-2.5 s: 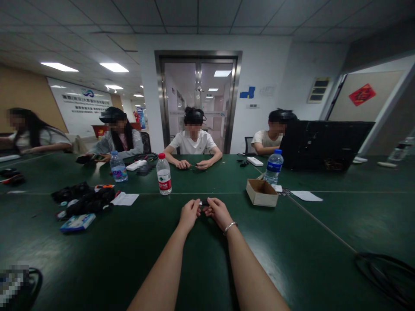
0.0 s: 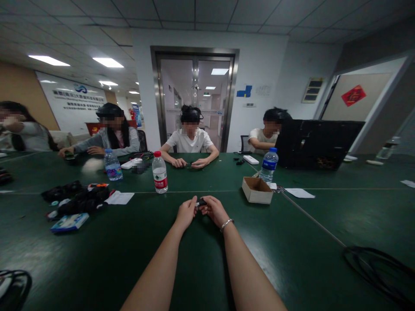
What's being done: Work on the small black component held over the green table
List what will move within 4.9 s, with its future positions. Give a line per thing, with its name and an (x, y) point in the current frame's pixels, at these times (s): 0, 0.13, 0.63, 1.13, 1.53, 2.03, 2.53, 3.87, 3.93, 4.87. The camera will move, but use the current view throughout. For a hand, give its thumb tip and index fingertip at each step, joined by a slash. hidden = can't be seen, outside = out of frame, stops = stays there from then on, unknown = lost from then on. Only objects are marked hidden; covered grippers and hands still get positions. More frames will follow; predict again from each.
left hand: (196, 197)/(197, 208) (196, 196)/(197, 209) (195, 198)/(197, 199) (195, 198)/(199, 198) (196, 198)/(199, 198) (198, 199)/(199, 198) (198, 200)/(197, 197) (196, 196)/(195, 191) (197, 198)/(197, 191) (195, 196)/(192, 192)

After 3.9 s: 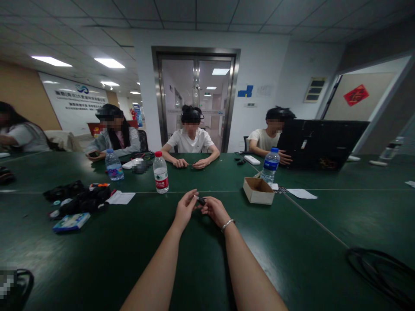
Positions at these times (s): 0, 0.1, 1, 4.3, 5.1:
left hand: (197, 197)/(196, 191) (198, 198)/(197, 191) (195, 196)/(193, 193) (156, 239)/(162, 212) (193, 199)/(195, 201)
right hand: (204, 201)/(202, 199) (205, 200)/(203, 199) (200, 200)/(200, 199) (200, 210)/(201, 206) (201, 210)/(203, 205)

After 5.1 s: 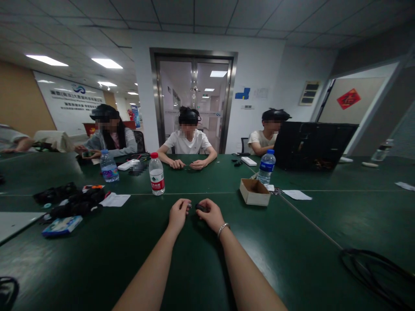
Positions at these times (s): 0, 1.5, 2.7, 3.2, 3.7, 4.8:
right hand: (197, 212)/(199, 207) (201, 206)/(201, 200) (202, 202)/(201, 200) (202, 203)/(200, 202) (201, 206)/(200, 202) (202, 202)/(202, 203)

